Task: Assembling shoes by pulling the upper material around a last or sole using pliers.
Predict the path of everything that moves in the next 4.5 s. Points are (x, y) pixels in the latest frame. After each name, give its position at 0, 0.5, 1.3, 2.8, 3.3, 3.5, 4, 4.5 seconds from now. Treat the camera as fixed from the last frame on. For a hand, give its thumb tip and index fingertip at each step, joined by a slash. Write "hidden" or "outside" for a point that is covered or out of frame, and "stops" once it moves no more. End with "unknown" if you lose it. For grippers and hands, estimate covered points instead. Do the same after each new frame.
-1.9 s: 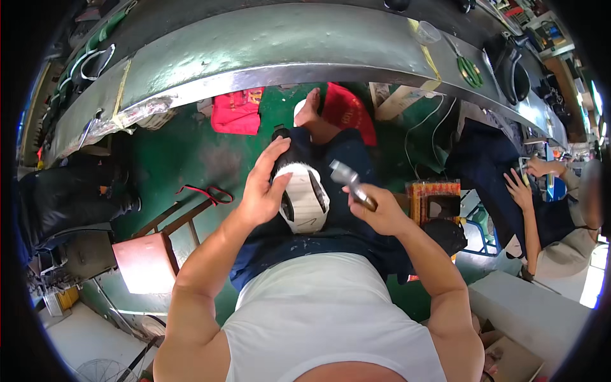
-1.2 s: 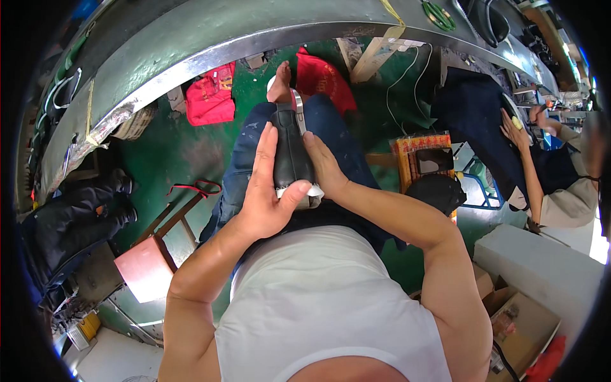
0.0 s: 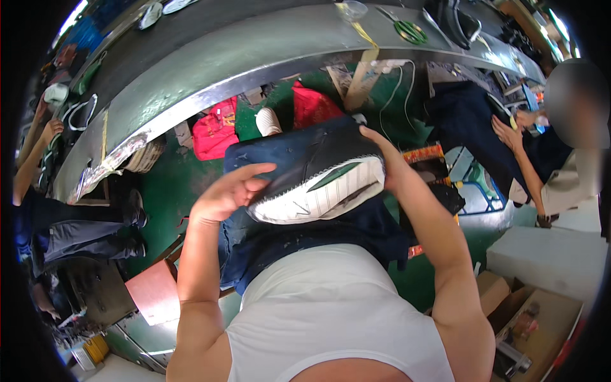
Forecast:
black ankle boot on a last with rope loop: (320, 180) (306, 177) (316, 173) (312, 171) (315, 172) (316, 172) (315, 173) (299, 154)
metal lasting pliers: (362, 124) (347, 151) (329, 197) (327, 170) (316, 147) (317, 153) (344, 184) (366, 183)
left hand: (243, 199)/(270, 168) (289, 172)/(288, 179) (311, 206)/(288, 177) (298, 177)/(289, 161) (310, 186)/(307, 163) (313, 194)/(311, 168) (316, 206)/(295, 174) (313, 150)/(307, 93)
right hand: (364, 125)/(343, 132) (342, 156)/(338, 158) (349, 205)/(346, 195) (344, 180)/(342, 171) (325, 162)/(334, 164) (325, 166)/(337, 167) (350, 196)/(352, 203) (360, 207)/(358, 195)

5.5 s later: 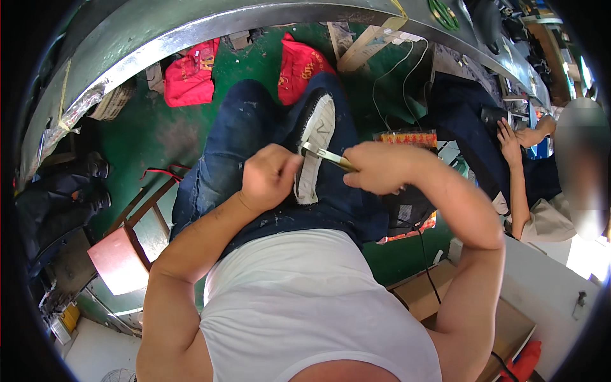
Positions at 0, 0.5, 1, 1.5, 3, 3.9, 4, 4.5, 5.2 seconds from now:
black ankle boot on a last with rope loop: (311, 145) (297, 136) (277, 132) (278, 131) (285, 132) (296, 134) (297, 135) (295, 133) (284, 119)
metal lasting pliers: (329, 157) (313, 161) (357, 166) (325, 185) (338, 164) (337, 146) (341, 150) (353, 155) (346, 176)
left hand: (295, 155)/(292, 156) (283, 139)/(276, 119) (250, 100)/(277, 106) (270, 88)/(284, 102) (291, 99)/(263, 106) (301, 104)/(268, 106) (301, 102)/(266, 106) (303, 102)/(268, 107) (312, 144)/(295, 139)
right hand: (349, 182)/(364, 177) (319, 178)/(323, 171) (352, 188)/(349, 189) (344, 203)/(343, 183) (362, 183)/(360, 155) (364, 166)/(367, 156) (358, 176)/(363, 170) (376, 173)/(375, 166) (344, 195)/(344, 192)

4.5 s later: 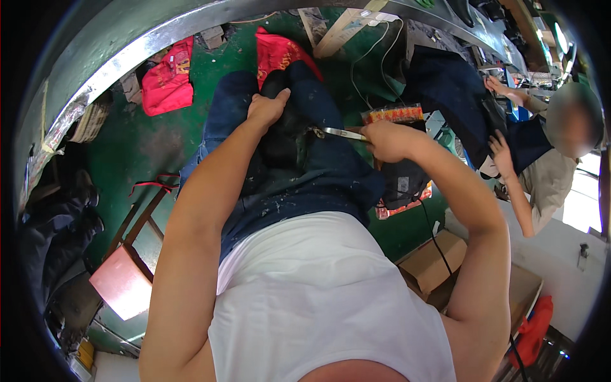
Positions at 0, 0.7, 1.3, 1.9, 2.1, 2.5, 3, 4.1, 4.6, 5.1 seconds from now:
black ankle boot on a last with rope loop: (284, 122) (277, 106) (279, 113) (279, 113) (279, 111) (272, 126) (271, 116) (301, 128) (300, 125) (307, 123)
metal lasting pliers: (346, 135) (343, 155) (316, 143) (322, 131) (322, 126) (321, 144) (383, 168) (323, 138) (330, 141) (333, 147)
left hand: (289, 90)/(253, 100) (307, 127)/(291, 124) (283, 132)/(281, 130) (297, 138)/(296, 136) (298, 139)/(296, 137) (278, 79)/(245, 78) (268, 66)/(249, 68) (287, 112)/(284, 110) (287, 113)/(285, 107) (289, 143)/(286, 136)
right hand: (371, 149)/(368, 142) (345, 173)/(343, 171) (330, 165)/(336, 164) (347, 145)/(345, 137) (358, 142)/(356, 137) (337, 165)/(342, 158) (383, 197)/(372, 182) (333, 154)/(322, 157) (340, 154)/(328, 157) (352, 168)/(343, 150)

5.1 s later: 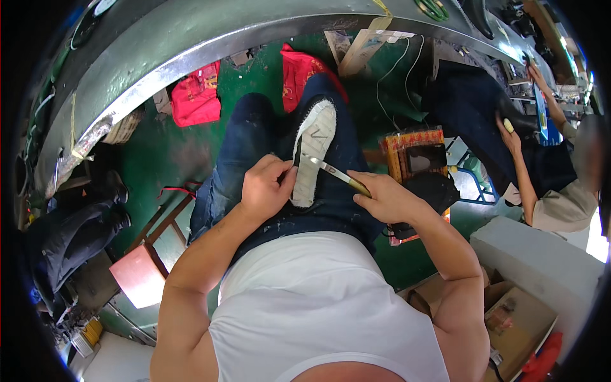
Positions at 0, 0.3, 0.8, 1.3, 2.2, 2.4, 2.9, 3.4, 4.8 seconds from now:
black ankle boot on a last with rope loop: (312, 151) (317, 151) (301, 151) (304, 149) (303, 150) (303, 150) (303, 152) (301, 148) (230, 23)
metal lasting pliers: (339, 175) (337, 170) (319, 167) (326, 143) (314, 118) (315, 122) (312, 149) (306, 135) (341, 141)
left hand: (294, 170)/(291, 164) (305, 175)/(303, 172) (279, 146)/(295, 131) (294, 148)/(278, 124) (297, 154)/(303, 128) (296, 155)/(287, 126) (299, 161)/(277, 129) (298, 177)/(276, 136) (191, 25)/(248, 13)
right hand: (355, 197)/(349, 178) (357, 187)/(353, 164) (327, 186)/(332, 177) (335, 156)/(343, 151) (324, 128)/(335, 147) (323, 131)/(334, 149) (322, 163)/(333, 163) (318, 155)/(327, 160) (340, 149)/(339, 161)

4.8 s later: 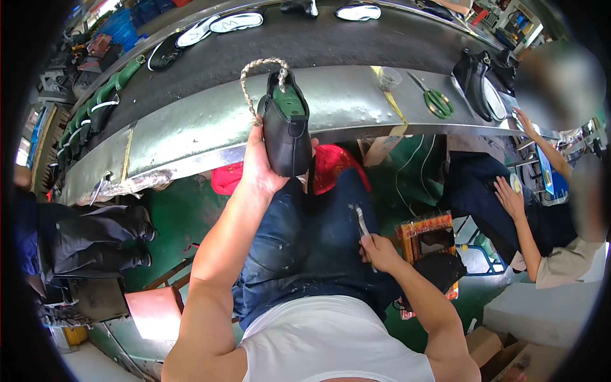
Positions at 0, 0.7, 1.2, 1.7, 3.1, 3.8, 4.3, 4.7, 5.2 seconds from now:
black ankle boot on a last with rope loop: (285, 126) (317, 218) (322, 216) (297, 247) hidden hidden (271, 51) (271, 51) hidden
metal lasting pliers: (363, 229) (340, 270) (340, 270) (340, 270) (450, 88) (448, 88) (433, 141) (351, 232) (328, 252)
black ankle boot on a last with white insole: (358, 12) (358, 12) (358, 12) (358, 12) (358, 12) (356, 18) (285, 220) (300, 239) (304, 249)
left hand: (254, 119)/(299, 119) (299, 199)/(319, 204) (304, 198)/(325, 204) (307, 249)/(301, 231) (347, 21)/(336, 7) (359, 13)/(350, 22) (299, 253)/(279, 220) (307, 204)/(304, 193) (296, 227)/(296, 201)
right hand: (362, 236)/(360, 246) (331, 202)/(314, 209) (339, 188)/(328, 203) (318, 234)/(318, 226) (454, 104)/(460, 94) (450, 104)/(457, 94) (421, 156)/(424, 148) (350, 246)/(346, 246) (331, 271)/(323, 269)

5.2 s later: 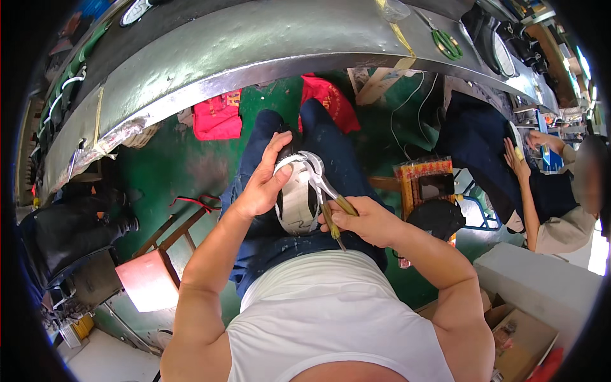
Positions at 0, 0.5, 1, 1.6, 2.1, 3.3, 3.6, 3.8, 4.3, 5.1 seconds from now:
metal lasting pliers: (327, 193) (320, 176) (322, 156) (368, 160) (347, 150) (343, 187) (343, 186) (335, 185) (346, 187) (351, 189)
black ankle boot on a last with white insole: (297, 191) (297, 190) (301, 185) (311, 164) (304, 171) (319, 177) (317, 178) (318, 178) (322, 178) (331, 177)
left hand: (289, 165)/(287, 135) (290, 157)/(292, 138) (299, 163)/(293, 138) (300, 199)/(279, 159) (306, 213)/(281, 171) (305, 177)/(300, 158) (304, 172)/(302, 158) (304, 171)/(302, 157) (300, 196)/(301, 180) (309, 200)/(309, 196)
right hand: (331, 216)/(322, 213) (326, 196)/(328, 192) (325, 174)/(333, 181) (370, 170)/(360, 175) (350, 164)/(343, 174) (349, 200)/(346, 208) (349, 203)/(347, 206) (340, 206)/(341, 207) (348, 204)/(348, 208) (364, 207)/(370, 202)

